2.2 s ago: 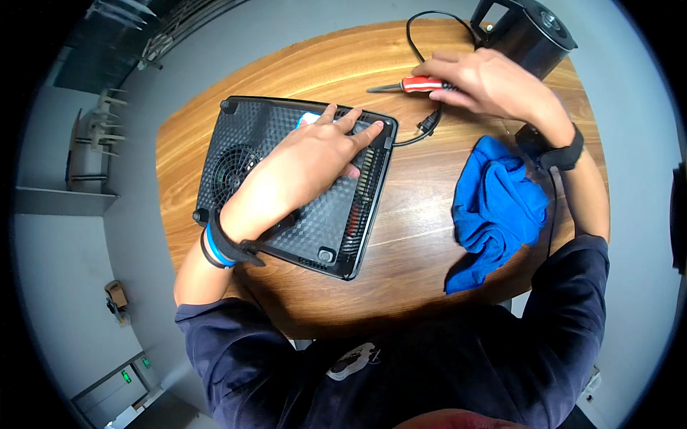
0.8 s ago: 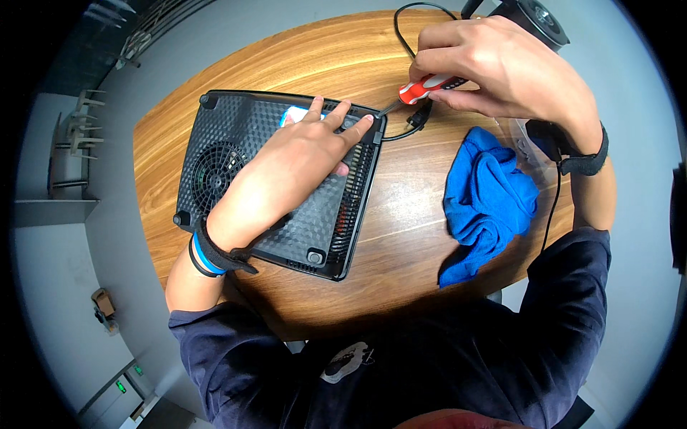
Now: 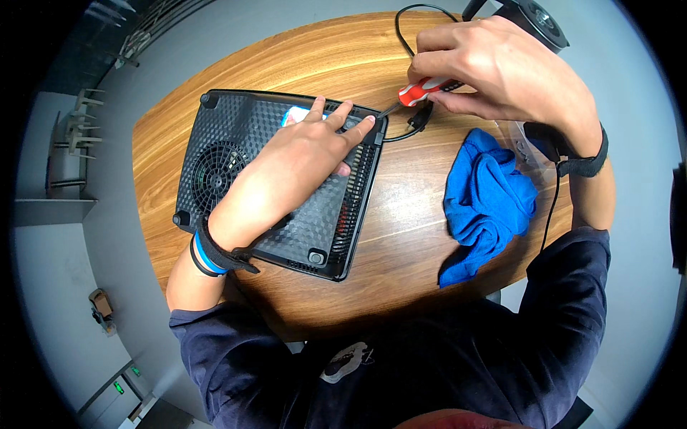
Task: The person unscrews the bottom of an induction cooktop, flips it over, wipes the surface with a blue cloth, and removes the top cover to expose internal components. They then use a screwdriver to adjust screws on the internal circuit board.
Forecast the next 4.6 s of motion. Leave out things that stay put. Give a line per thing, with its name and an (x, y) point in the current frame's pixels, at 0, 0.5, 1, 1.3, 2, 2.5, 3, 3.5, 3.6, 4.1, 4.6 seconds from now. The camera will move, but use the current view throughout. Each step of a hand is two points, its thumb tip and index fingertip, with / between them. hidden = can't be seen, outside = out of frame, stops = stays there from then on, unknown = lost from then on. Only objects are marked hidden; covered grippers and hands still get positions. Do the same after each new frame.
flag-patterned screwdriver: (418, 91) (395, 95) (389, 81) (395, 87) (408, 84) (424, 86) (434, 115) (456, 127) (450, 136) (441, 156) (438, 155)
left hand: (338, 156)/(371, 116) (341, 161)/(371, 116) (340, 162)/(367, 117) (338, 161)/(369, 117) (339, 163)/(372, 116) (337, 163)/(370, 115) (336, 163)/(370, 115) (337, 163)/(371, 114) (337, 160)/(369, 113) (348, 132)/(348, 117) (340, 126)/(346, 116)
right hand: (447, 93)/(426, 69) (390, 83)/(402, 65) (388, 72)/(379, 53) (382, 60)/(391, 30) (434, 77)/(406, 35) (447, 89)/(429, 65) (443, 117)/(443, 95) (467, 135)/(449, 109) (462, 138)/(436, 117) (447, 151)/(429, 134) (444, 153)/(421, 132)

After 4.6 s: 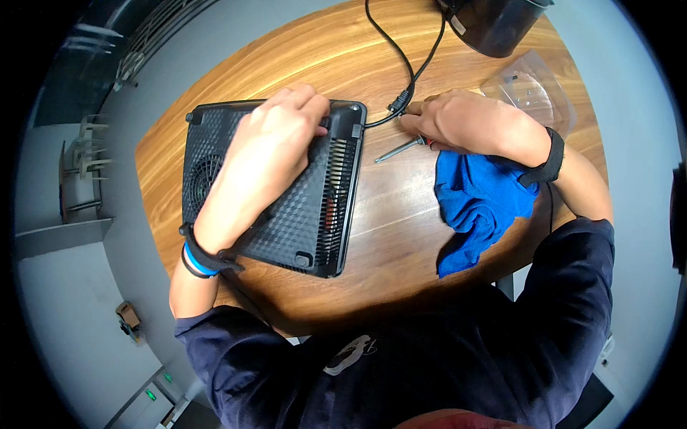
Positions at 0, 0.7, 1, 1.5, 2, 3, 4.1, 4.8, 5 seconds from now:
black induction cooktop: (270, 183) (272, 186) (271, 186) (270, 187) (270, 186) (272, 183) (284, 152) (280, 143) (278, 141)
small screw: (359, 107) (359, 107) (359, 107) (359, 107) (354, 105) (433, 92) (512, 82) hidden hidden
left hand: (312, 127)/(315, 116) (317, 127)/(318, 114) (317, 125)/(317, 114) (316, 122)/(316, 113) (316, 122)/(315, 112) (283, 278)/(322, 200) (300, 234)/(322, 150) (296, 201)/(316, 142) (297, 193)/(309, 134)
right hand: (432, 138)/(404, 118) (355, 94)/(344, 92) (353, 97)/(343, 97) (352, 92)/(342, 97) (360, 107)/(362, 98) (445, 93)/(451, 83) (519, 85)/(525, 83) (443, 138)/(429, 120) (435, 137)/(420, 120)

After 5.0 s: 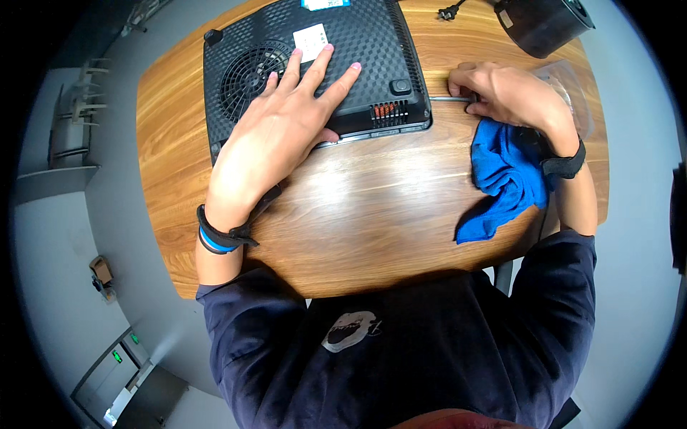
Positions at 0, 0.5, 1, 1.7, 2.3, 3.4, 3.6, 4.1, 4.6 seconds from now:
black induction cooktop: (313, 73) (307, 77) (313, 71) (311, 71) (311, 68) (311, 69) (308, 73) (305, 71) (299, 67)
flag-patterned screwdriver: (472, 99) (497, 109) stops
left hand: (325, 130)/(357, 67) (266, 130)/(258, 57) (240, 85)/(216, 90) (232, 84)/(204, 78) (227, 83)/(198, 75) (216, 75)/(193, 79) (214, 76)/(191, 79) (213, 82)/(187, 82) (203, 85)/(177, 84)
right hand: (472, 106)/(462, 86) (448, 83)/(437, 51) (408, 48)/(413, 16) (399, 45)/(413, 20) (403, 40)/(416, 13) (401, 39)/(417, 12) (401, 46)/(418, 13) (399, 48)/(414, 10) (396, 45)/(412, 5)

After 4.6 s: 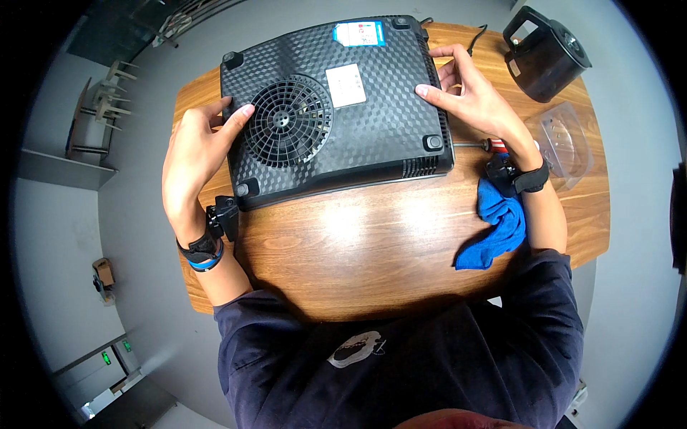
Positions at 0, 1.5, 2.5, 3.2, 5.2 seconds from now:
black induction cooktop: (335, 105) (351, 109) (359, 111) (341, 120) (327, 107)
left hand: (251, 109)/(223, 102) (259, 116)/(239, 93) (244, 124)/(231, 103) (225, 133)/(208, 112) (225, 134)/(215, 109)
right hand: (416, 92)/(429, 55) (418, 60)/(405, 62) (426, 60)/(409, 66) (418, 64)/(407, 68) (407, 8)/(392, 20)

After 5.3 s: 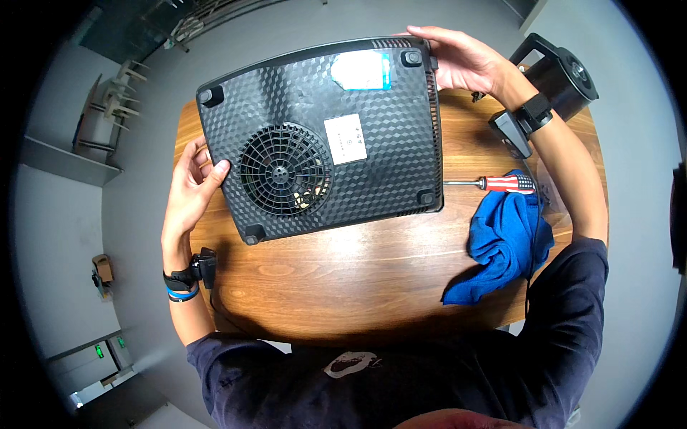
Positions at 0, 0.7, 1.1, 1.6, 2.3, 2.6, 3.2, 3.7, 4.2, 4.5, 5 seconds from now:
black induction cooktop: (324, 140) (334, 141) (338, 148) (341, 146) (340, 149) (340, 151) stops
left hand: (224, 162)/(217, 135) (241, 151)/(239, 135) (250, 148)/(245, 135) (248, 145)/(231, 123) (253, 139)/(245, 117) (258, 150)/(250, 126) (259, 153)/(252, 121) (254, 147)/(242, 117) (258, 146)/(247, 124) (258, 150)/(242, 124) (255, 164)/(253, 137)
right hand: (413, 31)/(391, 47) (394, 55)/(394, 58) (396, 95)/(403, 77) (413, 108)/(429, 82) (418, 139)/(424, 93) (414, 136)/(420, 94) (423, 134)/(430, 91) (417, 139)/(429, 93) (418, 128)/(445, 96) (421, 123)/(424, 122) (423, 128)/(424, 113)

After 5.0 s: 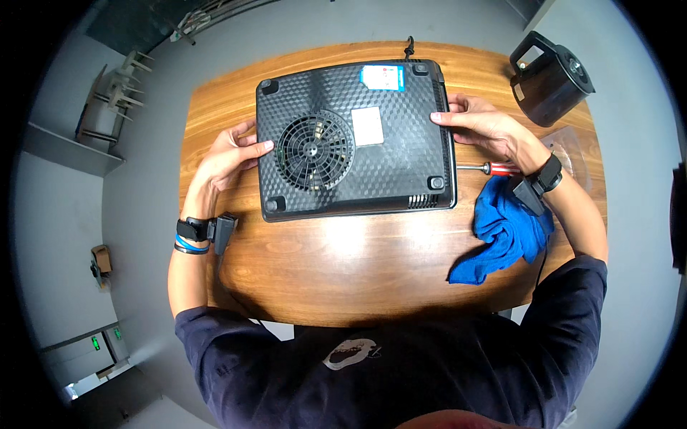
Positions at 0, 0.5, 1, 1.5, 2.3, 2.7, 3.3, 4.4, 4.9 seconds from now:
black induction cooktop: (354, 139) (341, 122) (327, 85) (356, 156) stops
black power cord: (410, 45) (410, 45) (410, 45) (410, 45) (410, 45) (494, 117) (489, 220) (388, 313) (384, 315)
left hand: (270, 145)/(266, 121) (251, 151)/(241, 115) (243, 142)/(210, 101) (247, 173)/(272, 148) (245, 181)/(284, 152) (267, 186)/(295, 155) (330, 187)/(358, 129) (209, 225)/(212, 231) (249, 194)/(229, 145)
right hand: (433, 118)/(432, 104) (433, 118)/(436, 77) (437, 120)/(445, 50) (459, 144)/(438, 119) (450, 149)/(420, 118) (498, 91)/(472, 94) (485, 191)/(458, 185) (489, 254)/(472, 253) (523, 255)/(522, 193)

